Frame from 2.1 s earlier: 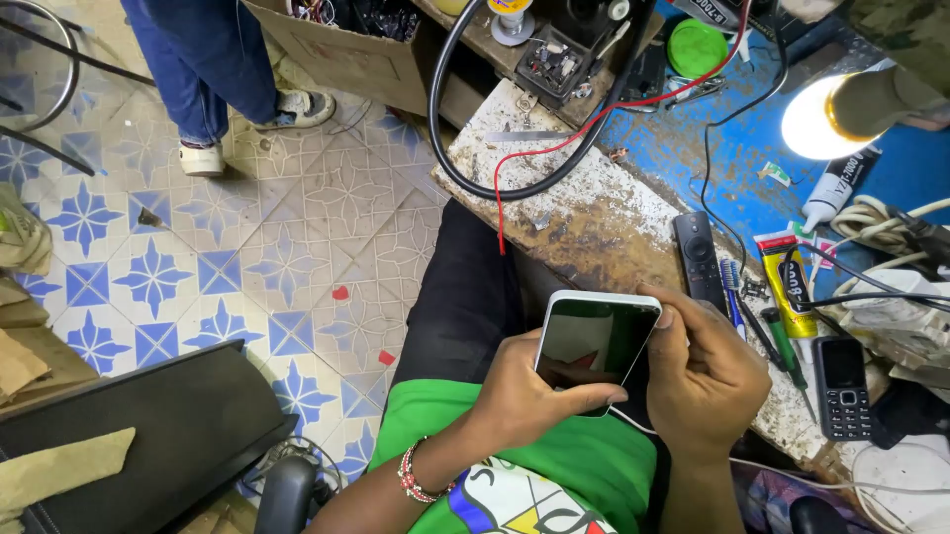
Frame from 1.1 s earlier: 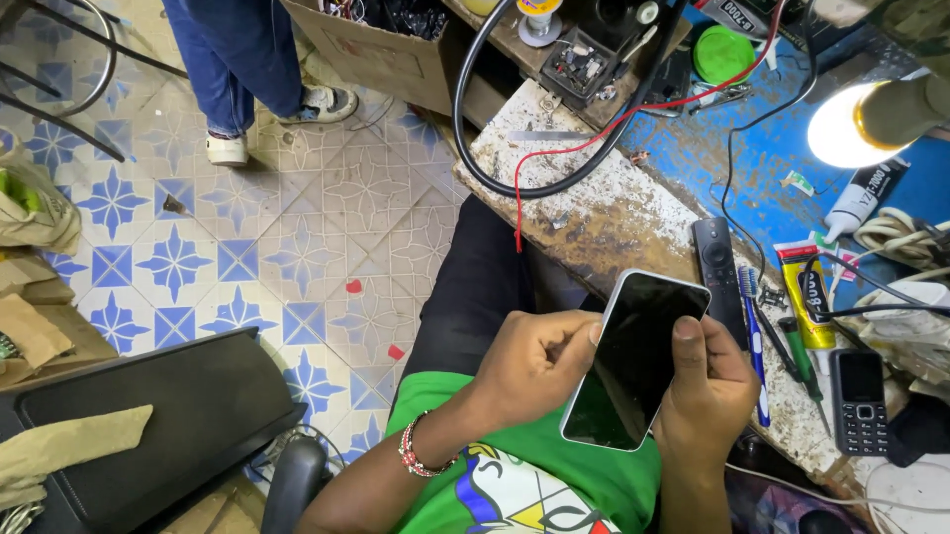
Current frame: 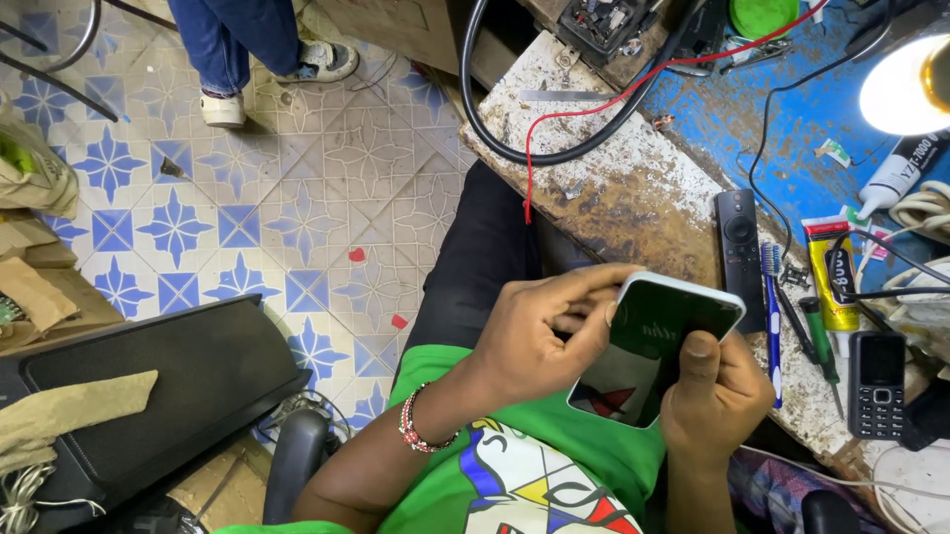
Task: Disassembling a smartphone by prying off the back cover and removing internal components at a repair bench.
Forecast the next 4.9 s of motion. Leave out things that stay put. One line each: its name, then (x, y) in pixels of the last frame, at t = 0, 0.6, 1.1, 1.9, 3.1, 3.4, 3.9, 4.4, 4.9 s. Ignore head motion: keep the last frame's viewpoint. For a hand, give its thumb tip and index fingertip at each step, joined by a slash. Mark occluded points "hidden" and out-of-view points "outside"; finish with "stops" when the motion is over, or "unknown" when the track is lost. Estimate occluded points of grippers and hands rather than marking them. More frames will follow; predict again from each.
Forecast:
white-edged smartphone: (653, 349) (650, 344) (610, 372) (611, 310) (589, 271) (592, 267) (605, 278) (594, 241) (600, 249)
left hand: (614, 308)/(639, 280) (605, 310)/(627, 288) (562, 348)/(597, 334) (550, 299)/(558, 273) (598, 342)/(607, 296) (598, 336)/(598, 282) (601, 342)/(609, 286) (616, 297)/(594, 261) (619, 298)/(591, 270)
right hand: (701, 336)/(676, 348) (682, 357)/(676, 400) (633, 385)/(632, 407) (824, 337)/(807, 316) (629, 385)/(629, 376) (630, 380)/(621, 375) (639, 384)/(627, 386) (641, 321)/(633, 310) (637, 310)/(627, 303)

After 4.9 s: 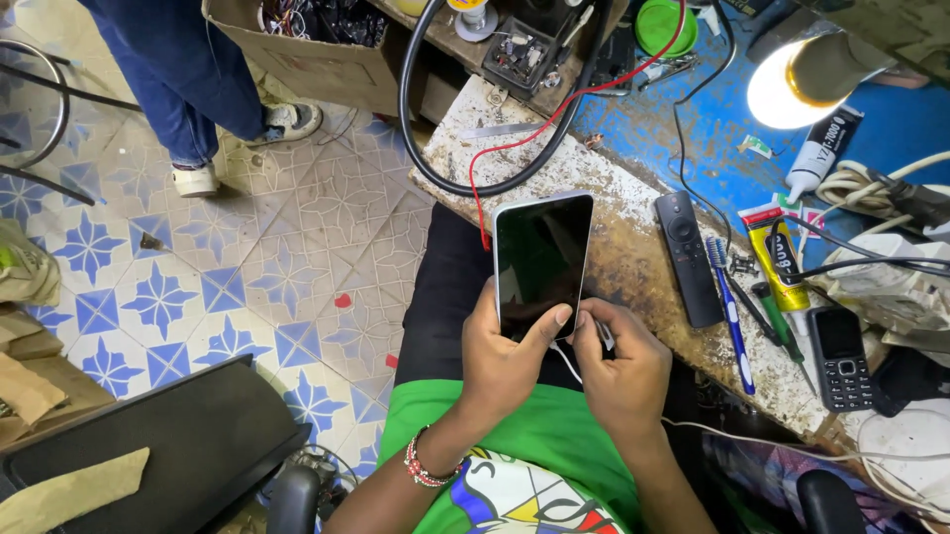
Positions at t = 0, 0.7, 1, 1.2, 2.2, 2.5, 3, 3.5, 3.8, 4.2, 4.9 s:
white-edged smartphone: (540, 264) (529, 254) (524, 257) (524, 256) (508, 253) (507, 255) (501, 262) (493, 277) (491, 279) (495, 280) (486, 292)
small SIM card tray: hidden hidden (581, 316) (582, 320) (623, 250) (633, 242) stops
thin metal pry blade: hidden hidden hidden hidden hidden hidden hidden (585, 359) (582, 358) (590, 349) (578, 328)
left hand: (564, 308)/(537, 285) (561, 299)/(532, 275) (557, 298)/(529, 272) (554, 294)/(531, 270) (533, 290)/(511, 248) (533, 295)/(511, 256) (551, 318)/(557, 288) (548, 336)/(562, 305) (546, 336)/(560, 307) (563, 331)/(564, 304) (562, 317)/(549, 319)
right hand: (586, 316)/(577, 311) (584, 311)/(579, 308) (595, 314)/(586, 311) (588, 316)/(585, 303) (631, 256)/(633, 248) (654, 241)/(655, 232) (614, 340)/(613, 330) (595, 370)/(597, 360) (590, 372)/(592, 360) (594, 360)/(603, 352) (582, 338)/(588, 335)

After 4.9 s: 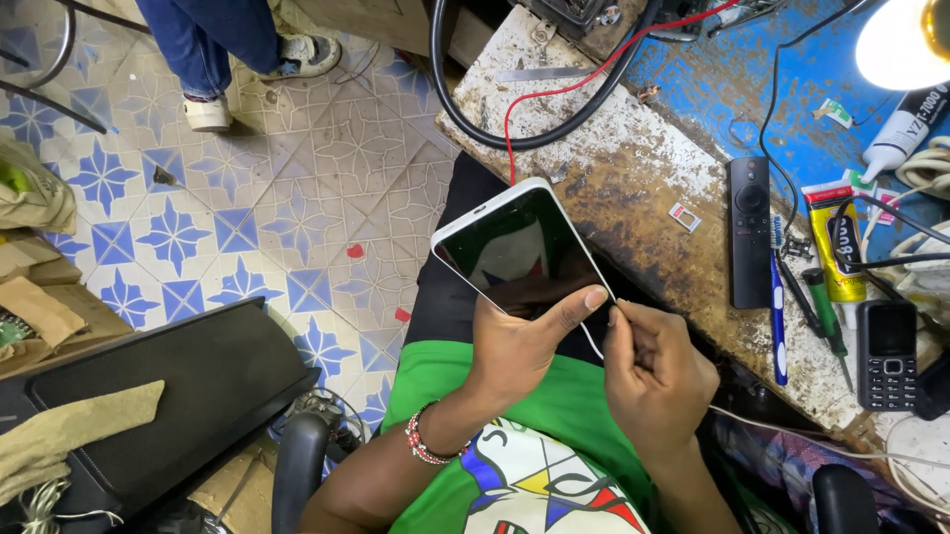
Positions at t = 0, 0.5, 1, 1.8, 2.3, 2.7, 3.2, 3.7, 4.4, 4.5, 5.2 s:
white-edged smartphone: (520, 257) (525, 248) (531, 256) (525, 284) (569, 292) (560, 296) (563, 297) (561, 300) (550, 302) (544, 304) (547, 337)
thin metal pry blade: (615, 303) (628, 338) (642, 369) (636, 352) (627, 314) (624, 311) (622, 303) (617, 301) (606, 307) stops
left hand: (602, 291)/(587, 292) (597, 306)/(579, 264) (595, 335)/(593, 288) (607, 343)/(585, 332) (608, 329)/(596, 331) (602, 313)/(591, 322) (603, 311)/(602, 293) (592, 311)/(586, 293) (584, 306)/(583, 283) (580, 304)/(580, 263) (581, 306)/(595, 293)
right hand: (618, 314)/(625, 311) (631, 349)/(636, 343) (654, 372)/(663, 365) (653, 364)/(657, 356) (631, 332)/(645, 314) (627, 327)/(642, 312) (619, 315)/(640, 308) (612, 312)/(629, 307) (607, 320)/(617, 317) (607, 321)/(616, 317) (612, 320)/(624, 308)

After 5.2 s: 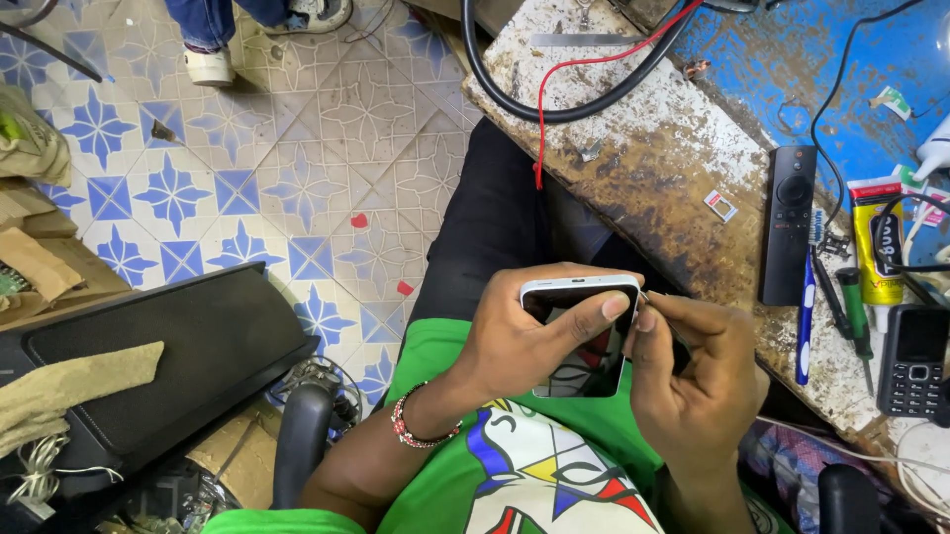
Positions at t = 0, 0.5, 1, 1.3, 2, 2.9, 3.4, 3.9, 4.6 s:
white-edged smartphone: (580, 329) (584, 326) (600, 318) (586, 329) (608, 332) (550, 346) (545, 354) (543, 355) (526, 338)
thin metal pry blade: (644, 298) (646, 298) (658, 301) (637, 306) (618, 333) (602, 305) (594, 307) (591, 315) (574, 323)
left hand: (622, 299)/(634, 285) (623, 306)/(634, 285) (633, 321)/(639, 284) (620, 318)/(629, 296) (594, 331)/(561, 341) (593, 301)/(562, 302) (583, 304)/(545, 311) (588, 306)/(540, 319) (545, 287)/(523, 300)
right hand: (648, 314)/(662, 302) (657, 312)/(662, 303) (651, 314)/(671, 300) (647, 317)/(647, 310) (622, 343)/(627, 332) (609, 314)/(608, 309) (601, 315)/(598, 311) (599, 324)/(593, 317) (583, 332)/(582, 323)

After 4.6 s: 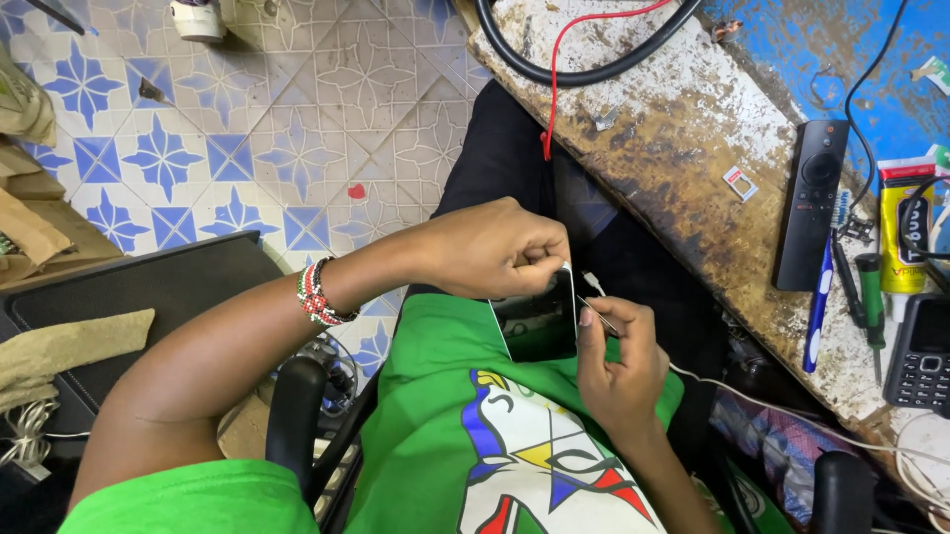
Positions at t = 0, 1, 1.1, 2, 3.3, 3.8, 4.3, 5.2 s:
white-edged smartphone: (534, 316) (535, 325) (536, 325) (545, 299) (554, 277) (555, 275) (567, 277) (565, 274)
thin metal pry blade: (583, 303) (578, 303) (578, 302) (601, 314) (598, 282) (599, 272) (614, 274) (624, 324)
left hand: (557, 263)/(533, 276) (558, 280)/(550, 283) (557, 279)/(548, 285) (575, 264)/(571, 253) (592, 265)/(574, 248) (593, 250)/(586, 229) (604, 242)/(605, 242) (591, 256)/(584, 249)
right hand: (593, 312)/(592, 302) (584, 307)/(576, 317) (586, 307)/(576, 315) (613, 316)/(604, 304) (601, 295)/(604, 293) (604, 283)/(600, 290) (621, 284)/(619, 282) (627, 330)/(634, 328)

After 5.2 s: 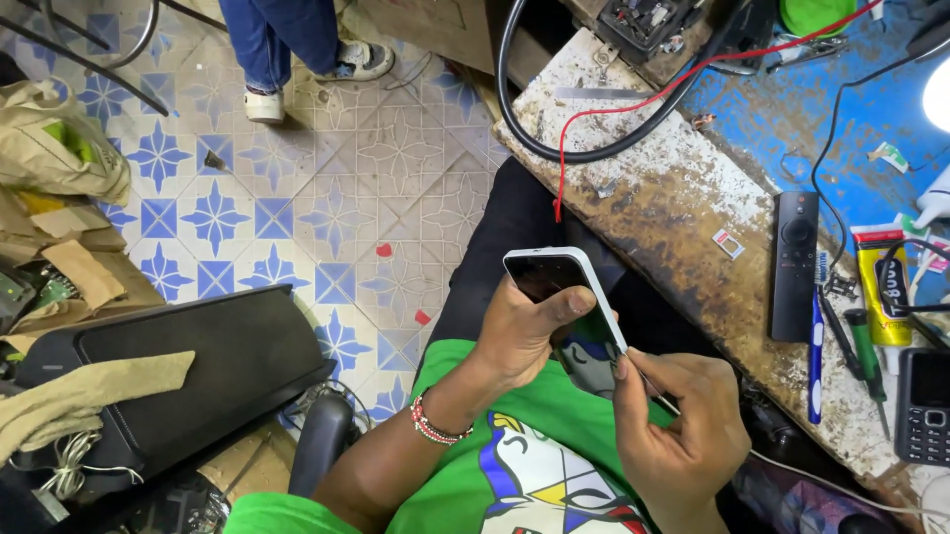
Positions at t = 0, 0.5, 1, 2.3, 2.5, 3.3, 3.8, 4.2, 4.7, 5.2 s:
white-edged smartphone: (572, 311) (568, 306) (576, 308) (601, 348) (601, 339) (595, 333) (593, 351) (588, 350) (532, 390) (527, 392)
thin metal pry blade: (623, 355) (635, 326) (634, 337) (627, 340) (625, 337) (617, 327) (612, 341) (611, 350) (605, 353) (591, 344)
left hand: (592, 294)/(588, 291) (613, 312)/(585, 290) (619, 321)/(600, 291) (628, 400)/(614, 316) (625, 381)/(602, 313) (612, 354)/(582, 335) (623, 400)/(585, 345) (579, 337)/(543, 355) (577, 345)/(544, 349) (565, 332)/(517, 336)
right hand: (626, 359)/(632, 357) (636, 327)/(642, 334) (639, 344)/(640, 350) (640, 360)/(628, 336) (667, 349)/(683, 308) (617, 330)/(623, 331) (616, 346)/(616, 350) (615, 357)/(613, 356) (608, 358)/(607, 364) (595, 359)/(590, 348)

